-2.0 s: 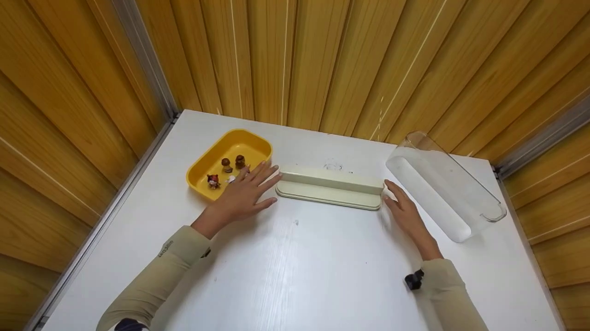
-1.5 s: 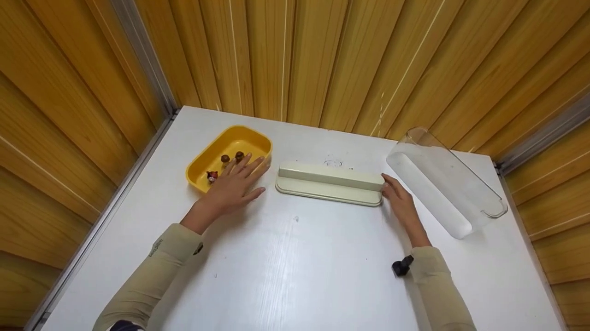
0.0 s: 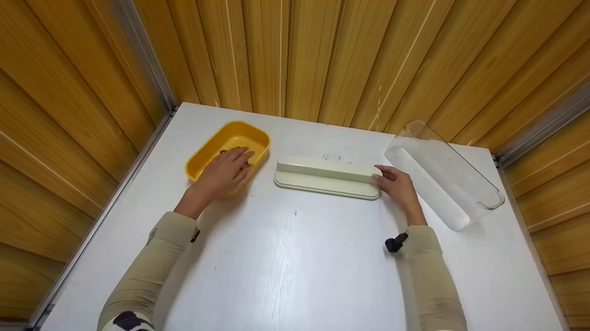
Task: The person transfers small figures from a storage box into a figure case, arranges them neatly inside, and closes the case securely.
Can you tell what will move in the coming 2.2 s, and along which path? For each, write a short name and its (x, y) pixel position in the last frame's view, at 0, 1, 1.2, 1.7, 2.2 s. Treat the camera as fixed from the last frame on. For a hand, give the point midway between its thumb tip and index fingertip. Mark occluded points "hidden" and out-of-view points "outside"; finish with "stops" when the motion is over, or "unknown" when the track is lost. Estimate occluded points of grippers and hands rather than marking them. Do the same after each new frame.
left hand: (257, 164) (246, 149) (245, 146) (248, 146) (249, 152)

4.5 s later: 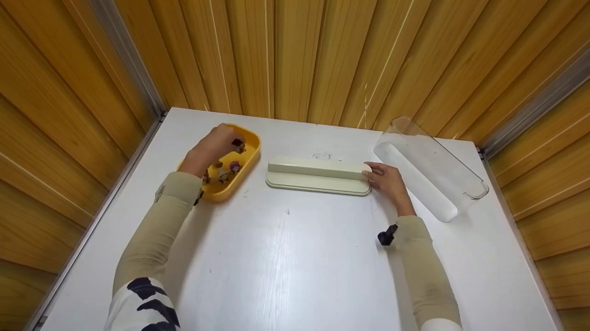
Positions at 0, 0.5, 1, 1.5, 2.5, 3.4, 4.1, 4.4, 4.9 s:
dark brown figurine: (239, 145) (256, 155) (265, 163) (271, 165) (275, 173) stops
left hand: (247, 150) (267, 160) (275, 166) (278, 165) (283, 172) (285, 177) (285, 176) (284, 176) (280, 167)

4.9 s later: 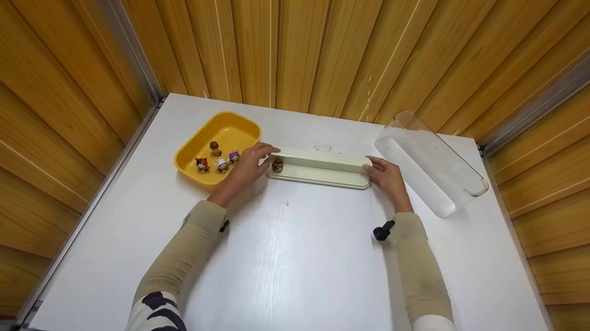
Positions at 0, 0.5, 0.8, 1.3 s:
left hand: (280, 159) (246, 141) (224, 142) (224, 140)

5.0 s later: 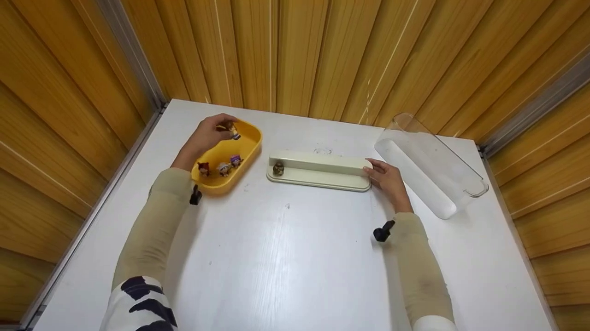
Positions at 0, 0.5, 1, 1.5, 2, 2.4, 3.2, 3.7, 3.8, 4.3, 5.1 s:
figurine with round brown hair: (232, 131) (255, 140) (268, 148) (280, 156) (292, 164) (295, 170) stops
left hand: (240, 131) (261, 139) (276, 148) (287, 159) (300, 165) (305, 170) (310, 173) (309, 174) (309, 174) (307, 171) (285, 163)

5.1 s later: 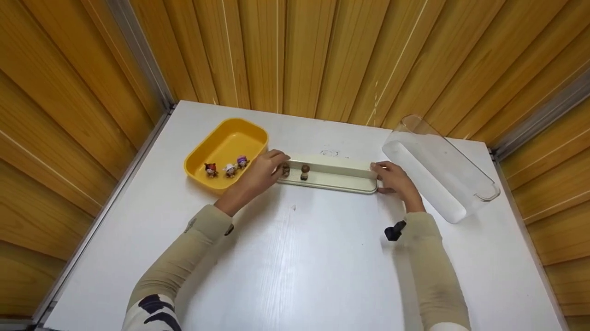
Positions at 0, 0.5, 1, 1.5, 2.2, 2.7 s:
left hand: (291, 165) (248, 157) (238, 150) (245, 152) (251, 161) (253, 164)

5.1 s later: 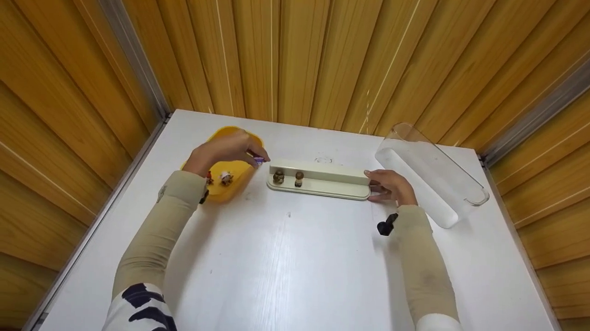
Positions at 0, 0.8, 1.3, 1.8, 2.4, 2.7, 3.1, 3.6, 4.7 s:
purple figurine: (259, 161) (279, 175) (294, 178) (312, 182) (323, 181) stops
left hand: (267, 169) (291, 184) (304, 187) (322, 190) (331, 186) (332, 187) (332, 186) (331, 184) (313, 160)

